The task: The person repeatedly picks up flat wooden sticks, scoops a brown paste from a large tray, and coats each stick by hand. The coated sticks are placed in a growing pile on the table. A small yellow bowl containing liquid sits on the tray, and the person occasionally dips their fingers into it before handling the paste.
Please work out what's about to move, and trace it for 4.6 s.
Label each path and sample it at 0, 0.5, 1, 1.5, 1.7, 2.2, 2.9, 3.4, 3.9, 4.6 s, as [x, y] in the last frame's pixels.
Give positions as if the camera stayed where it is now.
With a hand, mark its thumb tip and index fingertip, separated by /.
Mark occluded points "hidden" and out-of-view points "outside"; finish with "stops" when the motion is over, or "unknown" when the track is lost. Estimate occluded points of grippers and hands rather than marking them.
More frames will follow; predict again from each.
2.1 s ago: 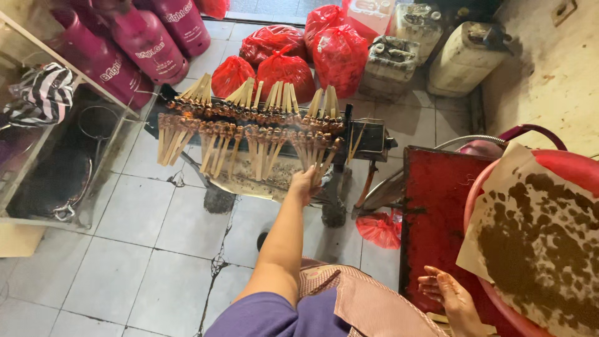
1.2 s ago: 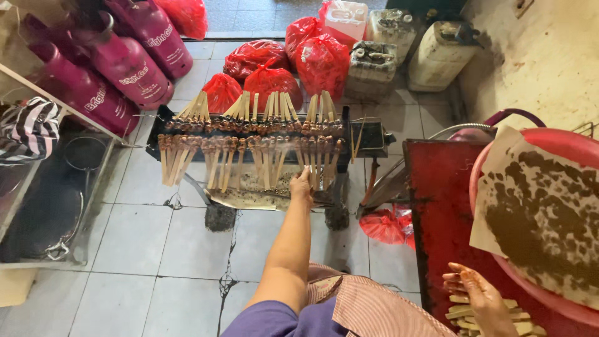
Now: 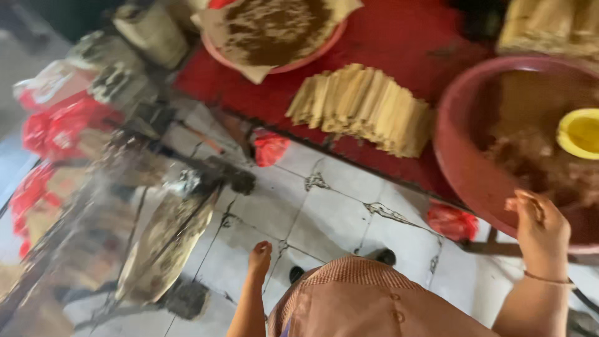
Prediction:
flat wooden stick: hidden hidden hidden hidden hidden hidden hidden [397, 115] [435, 131] [480, 150]
left hand: [269, 244]/[270, 243] [389, 154]/[391, 148] [409, 152]/[413, 148] [411, 152]/[418, 146] [414, 160]/[415, 152] [409, 153]/[407, 148] [415, 136]/[408, 127] [398, 117]/[394, 121] [444, 128]/[447, 128] [492, 146]/[488, 150]
right hand: [525, 203]/[516, 195] outside [566, 113]/[561, 118] [540, 191]/[540, 185] [549, 185]/[552, 180] [510, 194]/[512, 192] [574, 178]/[569, 185] [586, 175]/[578, 167] [591, 177]/[584, 170] [532, 168]/[524, 167]

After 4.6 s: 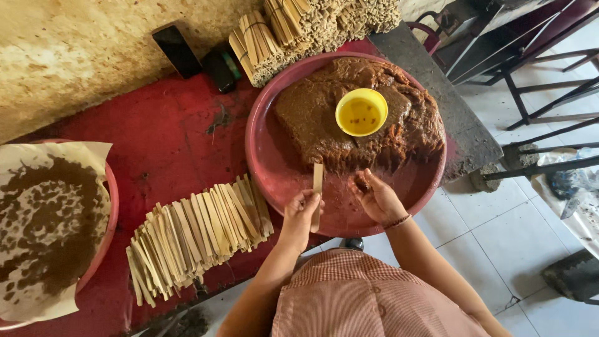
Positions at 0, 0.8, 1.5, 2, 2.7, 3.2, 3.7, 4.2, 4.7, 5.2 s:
flat wooden stick: [316, 195] [353, 193] [368, 192] [365, 199] [314, 222] stops
flat wooden stick: hidden hidden hidden hidden hidden hidden hidden [231, 193] [307, 194] [350, 187]
left hand: [320, 194]/[321, 194] [351, 200]/[353, 200] [369, 206]/[367, 190] [366, 211]/[362, 210] [254, 210]/[245, 205] [249, 209]/[240, 200] [246, 210]/[228, 202] [235, 204]/[225, 198] [306, 204]/[309, 198] [347, 195]/[348, 198]
right hand: [366, 170]/[360, 172] [366, 164]/[363, 150] [394, 151]/[374, 153] [383, 154]/[374, 170] [376, 190]/[367, 182] [400, 142]/[402, 150] [386, 164]/[388, 170] [372, 178]/[365, 180] [359, 171]/[355, 168] [360, 159]/[355, 152]

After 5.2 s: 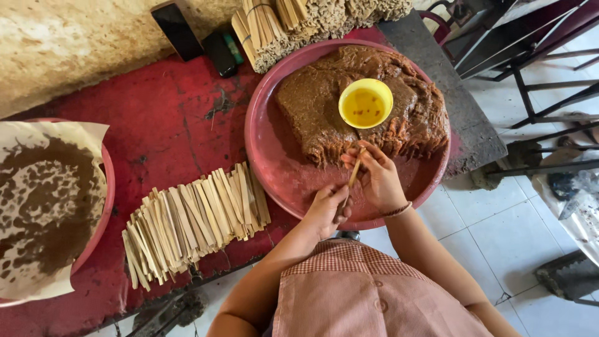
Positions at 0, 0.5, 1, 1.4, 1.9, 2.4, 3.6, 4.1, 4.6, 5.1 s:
flat wooden stick: [351, 180] [364, 186] [373, 185] [374, 190] [354, 176] [330, 183] [305, 214] stops
flat wooden stick: hidden hidden hidden hidden hidden hidden hidden [286, 203] [358, 192] [358, 182]
left hand: [348, 187]/[349, 191] [359, 199]/[361, 198] [365, 201]/[365, 205] [370, 204]/[365, 207] [346, 183]/[349, 172] [326, 196]/[325, 186] [243, 192]/[231, 190] [282, 198]/[288, 194] [351, 202]/[355, 203] [355, 198]/[353, 191]
right hand: [363, 151]/[359, 144] [385, 141]/[378, 157] [397, 140]/[387, 163] [397, 142]/[387, 163] [387, 141]/[373, 148] [394, 152]/[390, 150] [400, 132]/[401, 129] [385, 163]/[378, 168] [388, 152]/[366, 153] [410, 142]/[370, 142]

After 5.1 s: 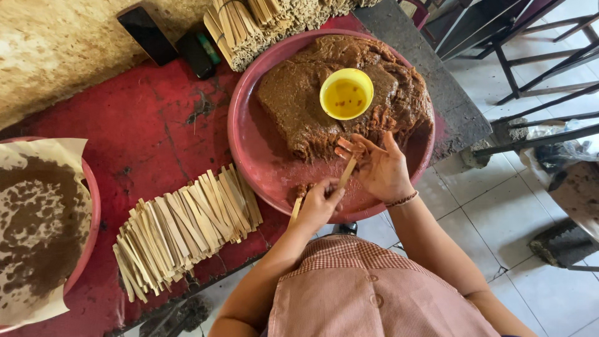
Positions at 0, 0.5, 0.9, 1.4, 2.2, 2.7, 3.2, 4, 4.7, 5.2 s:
flat wooden stick: [346, 174] [359, 176] [348, 176] [284, 204] [290, 209] stops
flat wooden stick: hidden hidden hidden hidden hidden hidden [209, 189] [322, 186] [333, 170] [341, 167]
left hand: [344, 190]/[342, 184] [357, 191]/[356, 177] [344, 187]/[340, 180] [307, 214]/[295, 190] [254, 198]/[238, 189] [253, 200]/[243, 193] [211, 195]/[211, 194] [317, 204]/[317, 190] [334, 188]/[334, 188] [337, 188]/[336, 178]
right hand: [392, 130]/[353, 134] [385, 132]/[366, 137] [374, 141]/[358, 144] [388, 165]/[388, 155] [371, 151]/[372, 153] [357, 168]/[353, 173] [357, 167]/[353, 167] [340, 157]/[334, 152] [356, 138]/[331, 135] [366, 125]/[331, 127]

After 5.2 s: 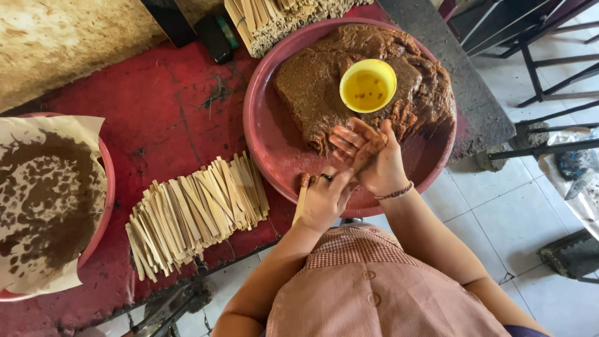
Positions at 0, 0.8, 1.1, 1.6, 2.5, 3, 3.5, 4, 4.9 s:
flat wooden stick: [358, 162] [360, 162] [299, 174] [292, 200] [297, 201] stops
flat wooden stick: hidden hidden hidden hidden hidden [295, 195] [364, 179] [369, 168] [379, 169]
left hand: [352, 183]/[352, 173] [359, 174]/[357, 171] [299, 186]/[297, 170] [295, 211]/[292, 192] [229, 186]/[221, 183] [292, 187]/[302, 183] [355, 189]/[359, 189] [363, 183]/[361, 181] [362, 176]/[366, 191]
right hand: [389, 120]/[353, 120] [389, 108]/[374, 133] [359, 97]/[359, 74] [392, 148]/[393, 133] [398, 120]/[400, 117] [378, 145]/[367, 149] [379, 136]/[364, 140] [411, 126]/[371, 134] [412, 123]/[380, 132]

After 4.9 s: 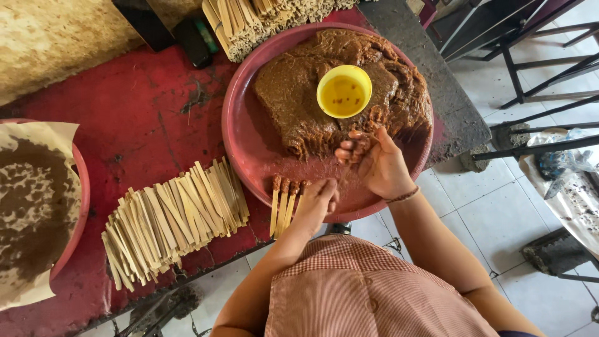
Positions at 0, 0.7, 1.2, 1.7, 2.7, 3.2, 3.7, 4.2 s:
flat wooden stick: [346, 173] [338, 176] [339, 168] [347, 168] [265, 206] stops
flat wooden stick: hidden hidden hidden hidden hidden hidden [201, 182] [186, 187]
left hand: [336, 180]/[341, 194] [337, 187]/[337, 186] [333, 185]/[333, 176] [344, 190]/[349, 177] [251, 199]/[239, 193] [236, 191]/[221, 187] [217, 186]/[213, 186] [191, 196]/[203, 189]
right hand: [383, 126]/[352, 136] [383, 137]/[363, 134] [386, 131]/[348, 136] [391, 139]/[349, 134] [363, 178]/[361, 170] [357, 159]/[357, 155] [364, 149]/[363, 155] [387, 114]/[386, 110]

